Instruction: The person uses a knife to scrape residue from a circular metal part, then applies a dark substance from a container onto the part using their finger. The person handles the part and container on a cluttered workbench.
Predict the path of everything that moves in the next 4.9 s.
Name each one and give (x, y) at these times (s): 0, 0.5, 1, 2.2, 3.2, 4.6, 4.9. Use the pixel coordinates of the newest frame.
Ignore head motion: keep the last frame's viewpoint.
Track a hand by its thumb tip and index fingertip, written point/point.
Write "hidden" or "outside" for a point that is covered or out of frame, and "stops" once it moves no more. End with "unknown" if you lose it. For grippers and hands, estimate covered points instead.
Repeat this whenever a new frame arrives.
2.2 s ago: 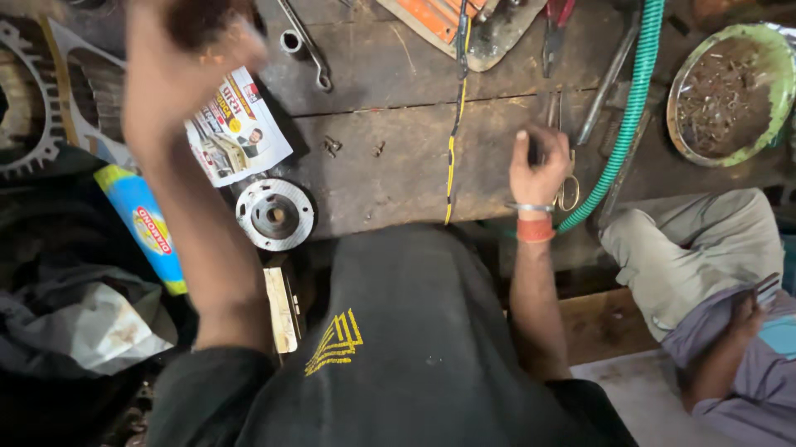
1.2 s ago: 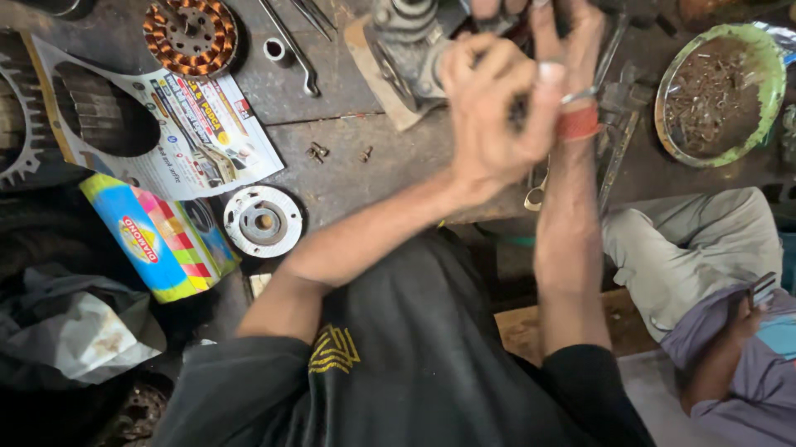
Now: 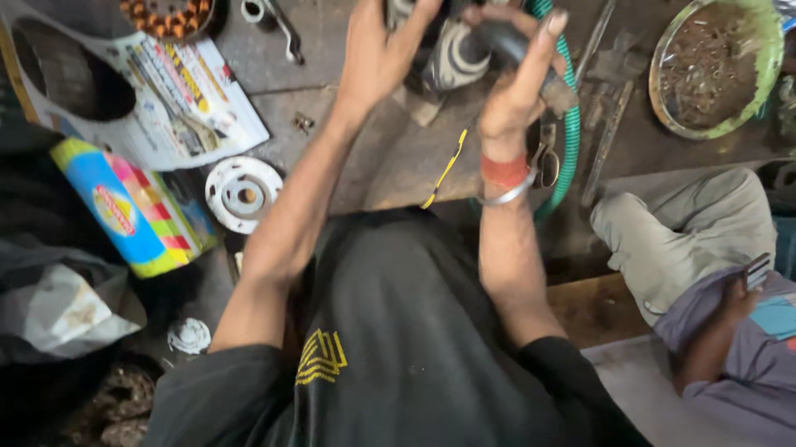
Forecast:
water pump on wooden base with green hose: (448, 37) (415, 65) (404, 108) stops
yellow and black wire: (448, 168) (448, 168) (426, 172) (482, 147) stops
orange tin of dark grease: hidden hidden hidden hidden outside (369, 187) (363, 178)
right hand: (544, 40)/(526, 14) (552, 79)/(503, 48) (418, 178)/(424, 175) (333, 181)/(330, 162) outside (441, 213)/(406, 192) (400, 264)/(390, 211)

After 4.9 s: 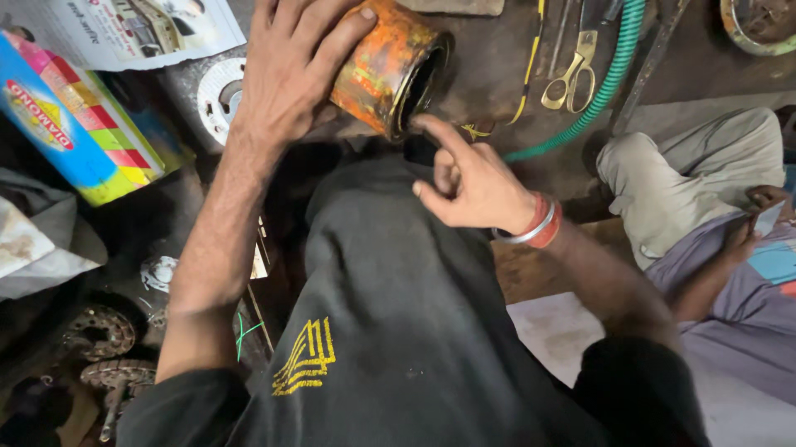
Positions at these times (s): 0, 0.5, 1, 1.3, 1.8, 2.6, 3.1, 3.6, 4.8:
orange tin of dark grease: (388, 68) (388, 76) (378, 69) (388, 71) (383, 66) (423, 49) (429, 39) stops
round silver metal cover plate: (224, 99) (224, 99) (224, 99) (224, 99) (224, 99) (224, 99) (211, 101) (204, 86) (249, 88)
left hand: (348, 89)/(358, 17) (360, 89)/(347, 30) (348, 69)/(346, 21) (358, 78)/(359, 25) (358, 79)/(344, 32) (395, 126)/(343, 54) (251, 132)/(139, 104) (251, 136)/(137, 91) (262, 129)/(201, 85)
right hand: (424, 186)/(418, 118) (434, 149)/(414, 93) (458, 164)/(433, 101) (440, 163)/(417, 104) (466, 188)/(413, 115) (372, 161)/(342, 108) (304, 108)/(250, 74) (299, 98)/(237, 60) (301, 86)/(240, 43)

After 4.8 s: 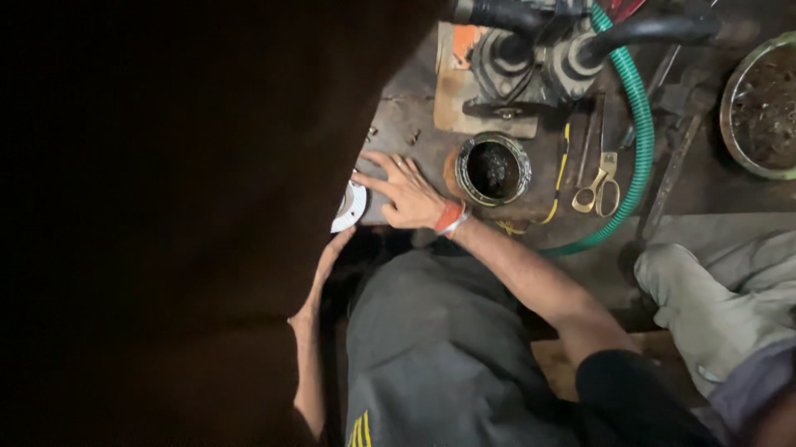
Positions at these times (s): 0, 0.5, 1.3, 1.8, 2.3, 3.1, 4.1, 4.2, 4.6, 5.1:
round silver metal cover plate: (350, 202) (342, 202) (330, 201) (334, 197) stops
left hand: (355, 233)/(318, 201) (353, 239)/(287, 208) (354, 233)/(280, 203) (346, 241)/(288, 178) (350, 231)/(296, 172) (293, 203)/(290, 197) (300, 191)/(299, 182) (300, 184)/(300, 177) (298, 191)/(294, 187) (304, 187)/(299, 181)
right hand: (392, 203)/(355, 175) (399, 214)/(369, 192) (398, 231)/(357, 211) (401, 230)/(361, 207) (397, 229)/(362, 209) (401, 231)/(361, 213) (396, 234)/(358, 219) (398, 248)/(360, 236) (398, 220)/(364, 199) (399, 230)/(361, 220)

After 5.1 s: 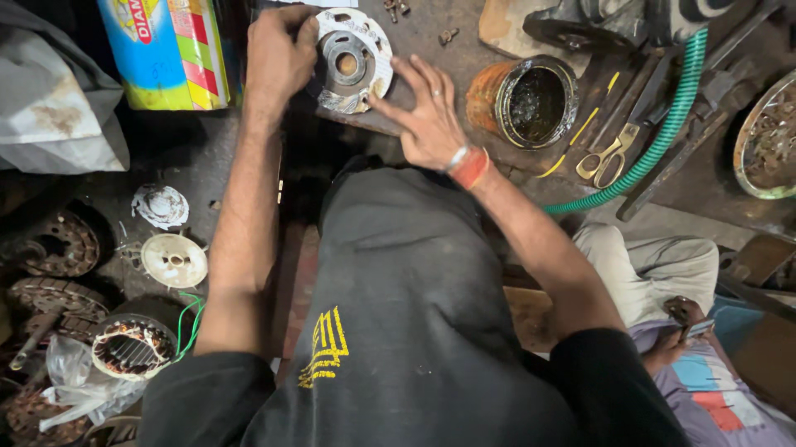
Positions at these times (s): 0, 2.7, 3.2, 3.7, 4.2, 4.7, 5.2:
orange tin of dark grease: (525, 102) (525, 102) (525, 102) (525, 102) (525, 102) (514, 119) (520, 115)
round silver metal cover plate: (347, 62) hidden hidden (352, 76) (359, 84) stops
right hand: (409, 129)/(372, 97) (414, 138)/(383, 99) (413, 140)/(380, 104) (411, 132)/(377, 96) (480, 195)/(466, 161) (561, 157)/(565, 99) (500, 151)/(519, 81)

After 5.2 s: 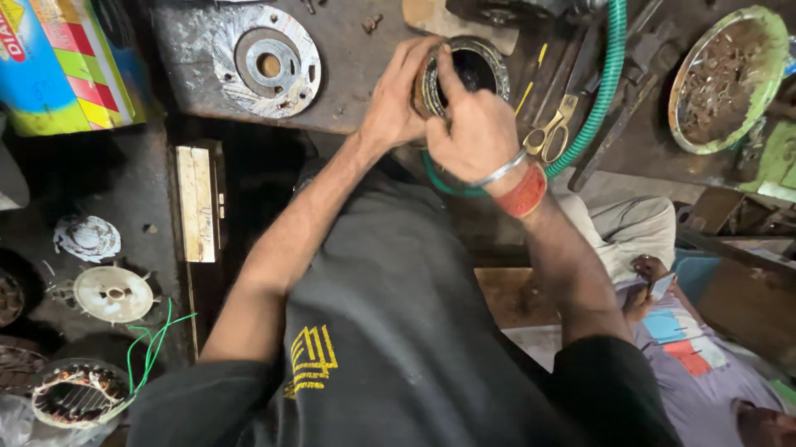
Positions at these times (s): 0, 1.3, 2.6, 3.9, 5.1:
orange tin of dark grease: (460, 77) (454, 99) (455, 92) (469, 75) (469, 75)
round silver metal cover plate: (267, 62) (267, 62) (267, 62) (262, 31) (275, 22)
left hand: (452, 99)/(436, 34) (445, 129)/(449, 44) (431, 111)/(460, 60) (257, 30)/outside (262, 16)/outside
right hand: (441, 118)/(448, 39) (500, 167)/(493, 115) (478, 180)/(466, 143) (339, 57)/(316, 23) (352, 66)/outside

